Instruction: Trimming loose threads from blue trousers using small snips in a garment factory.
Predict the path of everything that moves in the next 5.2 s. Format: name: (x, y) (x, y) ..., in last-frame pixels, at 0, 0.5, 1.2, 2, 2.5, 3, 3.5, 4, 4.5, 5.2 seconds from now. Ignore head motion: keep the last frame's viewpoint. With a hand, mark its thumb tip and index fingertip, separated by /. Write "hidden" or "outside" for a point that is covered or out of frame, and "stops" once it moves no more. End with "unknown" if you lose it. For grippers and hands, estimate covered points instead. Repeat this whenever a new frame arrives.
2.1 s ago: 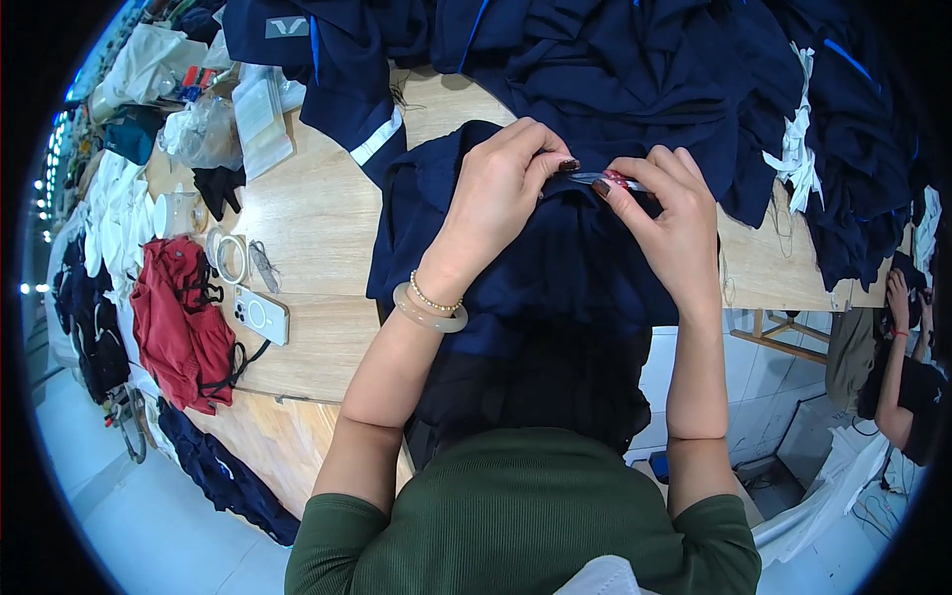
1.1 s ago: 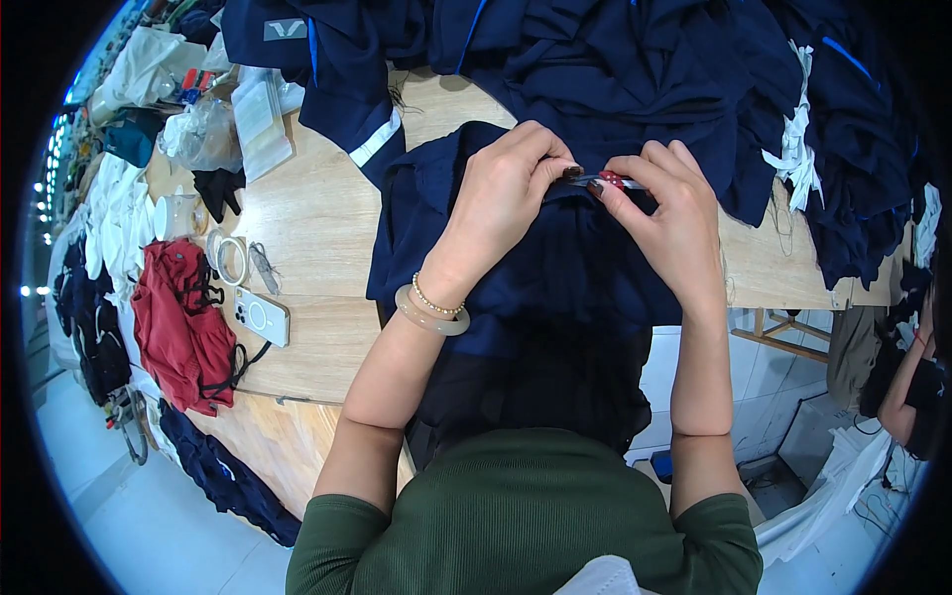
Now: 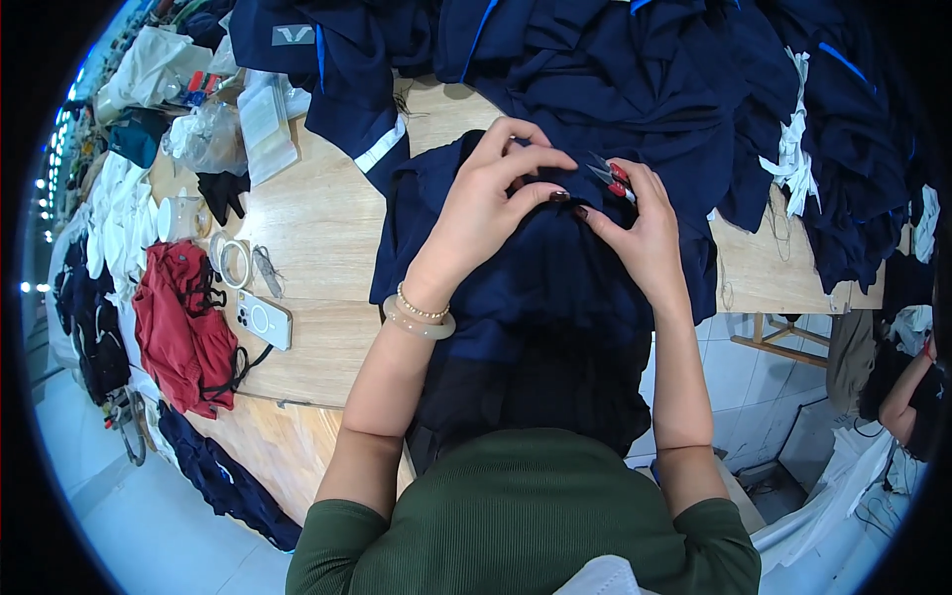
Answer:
red-handled thread snips: (616, 180) (621, 181) (622, 195) (612, 196) (659, 171) (631, 189) (679, 173) (630, 173) (625, 165) (624, 213)
left hand: (545, 183)/(555, 166) (536, 171)/(526, 140) (572, 226)/(571, 141) (576, 230)/(574, 141) (577, 223)/(569, 140) (577, 220)/(560, 136) (579, 220)/(559, 138) (571, 222)/(557, 140) (562, 187)/(558, 179) (561, 180)/(556, 177)
right hand: (586, 212)/(607, 167) (595, 215)/(611, 169) (608, 208)/(622, 176) (601, 211)/(613, 173) (618, 194)/(616, 158) (586, 187)/(584, 174) (627, 165)/(622, 154) (591, 172)/(585, 170) (595, 173)/(594, 170) (619, 217)/(632, 210)

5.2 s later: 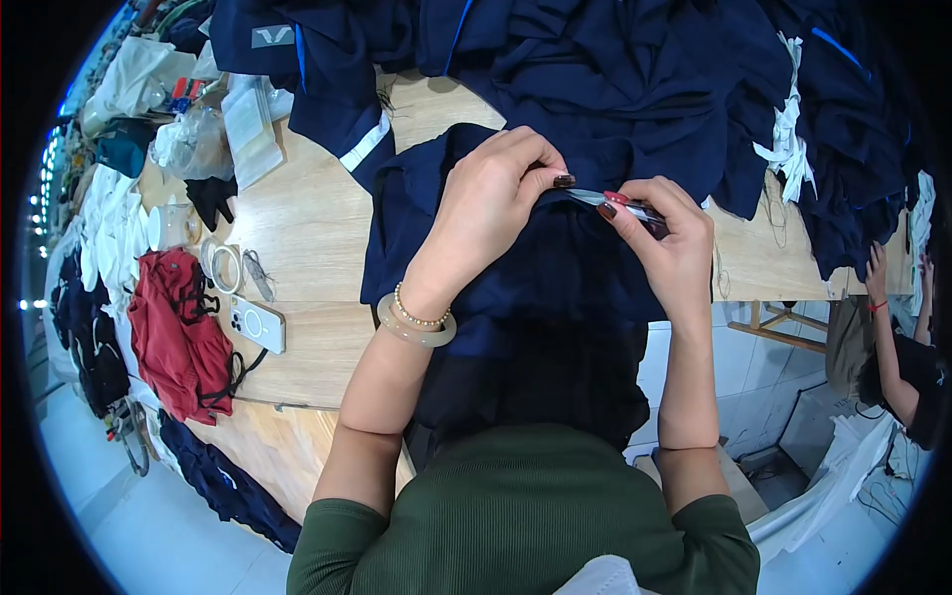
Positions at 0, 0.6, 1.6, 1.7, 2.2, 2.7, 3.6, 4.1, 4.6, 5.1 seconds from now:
red-handled thread snips: (617, 204) (612, 201) (623, 172) (622, 170) (630, 204) (620, 203) (615, 181) (634, 188) (614, 231) (571, 287)
left hand: (551, 171)/(546, 169) (553, 172)/(548, 169) (466, 150)/(466, 128) (534, 202)/(524, 147) (574, 223)/(576, 159) (578, 228)/(580, 167) (561, 213)/(557, 176) (556, 234)/(566, 166) (550, 240)/(554, 193) (424, 157)/(448, 169)
right hand: (612, 208)/(625, 201) (602, 207)/(621, 196) (613, 179)/(624, 175) (614, 176)/(624, 173) (617, 221)/(640, 200) (602, 218)/(627, 198) (595, 191)/(627, 182) (574, 233)/(616, 173) (585, 232)/(596, 220) (565, 252)/(574, 259)

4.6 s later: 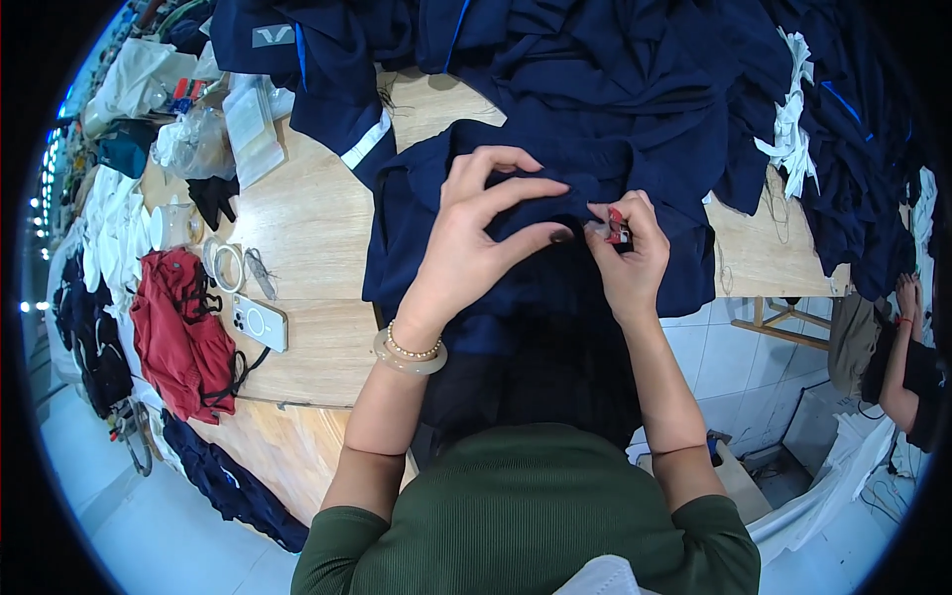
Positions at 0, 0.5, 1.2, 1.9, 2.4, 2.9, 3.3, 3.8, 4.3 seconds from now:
red-handled thread snips: (616, 226) (573, 283) (606, 255) (598, 162) (581, 172) (647, 206) (621, 228) (611, 221) (609, 220)
left hand: (551, 235)/(555, 188) (425, 153)/(448, 165) (522, 196)/(533, 194) (526, 205)/(540, 217) (537, 211)/(534, 193) (546, 190)/(543, 185) (551, 182)/(547, 180) stops
right hand: (587, 228)/(598, 215) (567, 248)/(576, 255) (580, 231)/(573, 199) (574, 166)/(571, 176) (555, 178)/(556, 191) (637, 215)/(637, 201) (607, 234)/(618, 222) (601, 230)/(614, 223) (596, 228)/(611, 221)

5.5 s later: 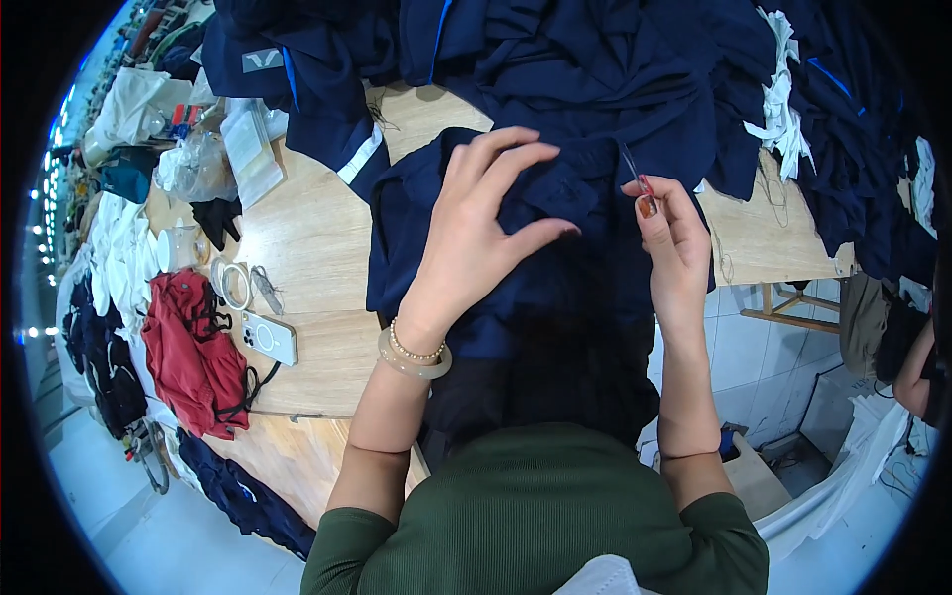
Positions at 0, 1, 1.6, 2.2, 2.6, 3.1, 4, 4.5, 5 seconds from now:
red-handled thread snips: (644, 190) (581, 151) (577, 133) (651, 172) (622, 166) (628, 166) (628, 167) (607, 180) (594, 179)
left hand: (552, 219)/(546, 157) (561, 233)/(548, 173) (561, 169)/(556, 153) (544, 148)/(545, 139) (551, 148)/(551, 140) (555, 147)/(552, 140) (540, 135)/(542, 134) (525, 137)/(532, 141) (527, 141)/(532, 147)
right hand: (632, 201)/(630, 192) (562, 151)/(565, 149) (555, 136)/(572, 141) (642, 175)/(653, 160) (609, 175)/(631, 158) (615, 175)/(635, 164) (619, 176)/(636, 162) (595, 187)/(612, 170) (580, 190)/(599, 171)

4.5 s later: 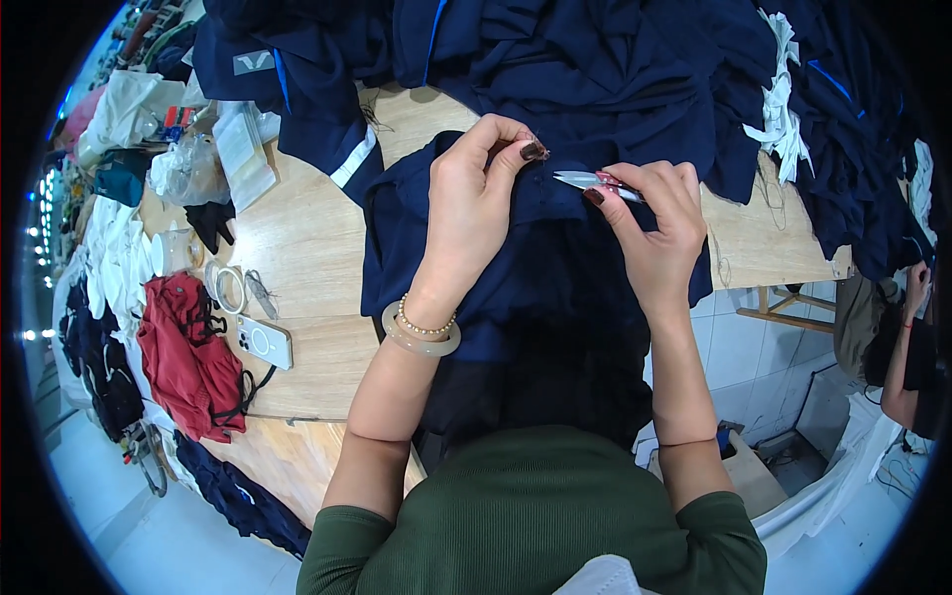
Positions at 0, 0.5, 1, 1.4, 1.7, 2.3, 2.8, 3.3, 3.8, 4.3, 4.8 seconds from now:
red-handled thread snips: (604, 184) (591, 184) (605, 180) (588, 180) (592, 178) (587, 177) (618, 201) (607, 207) (623, 181) (646, 180) (624, 198)
right hand: (592, 191)/(609, 175) (576, 195)/(596, 176) (589, 190)/(610, 173) (574, 191)/(594, 172) (576, 189)/(596, 170) (576, 184)/(594, 166) (601, 213)/(620, 187) (589, 221)/(610, 193) (598, 200)/(614, 173) (628, 192)/(639, 168) (614, 205)/(626, 187)

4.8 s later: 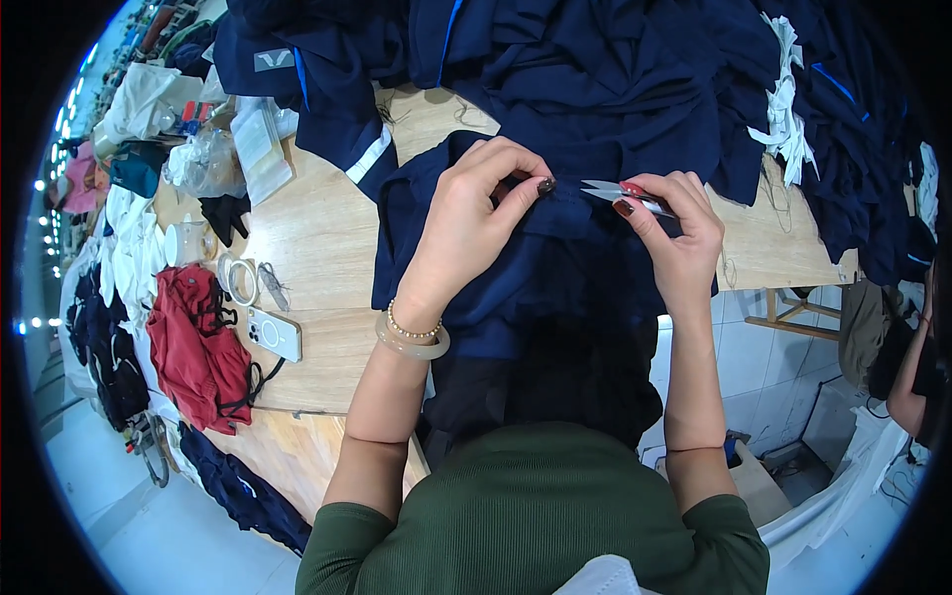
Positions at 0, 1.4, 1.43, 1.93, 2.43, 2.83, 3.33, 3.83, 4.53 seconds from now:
red-handled thread snips: (629, 196) (652, 165) (656, 168) (649, 210) (645, 208) (643, 211) (629, 222) (615, 204) (638, 175)
left hand: (535, 184)/(536, 180) (461, 136)/(469, 105) (475, 150)/(479, 116) (556, 224)/(565, 185) (544, 197)/(545, 183) (544, 195)/(544, 191) (545, 183)/(548, 181) (545, 174)/(547, 175) (470, 127)/(488, 126)
right hand: (620, 203)/(632, 185) (636, 172)/(652, 160) (639, 176)/(655, 163) (633, 216)/(645, 201) (629, 216)/(641, 198) (629, 219)/(641, 201) (617, 226)/(633, 212) (603, 212)/(622, 197) (629, 183)/(642, 177)

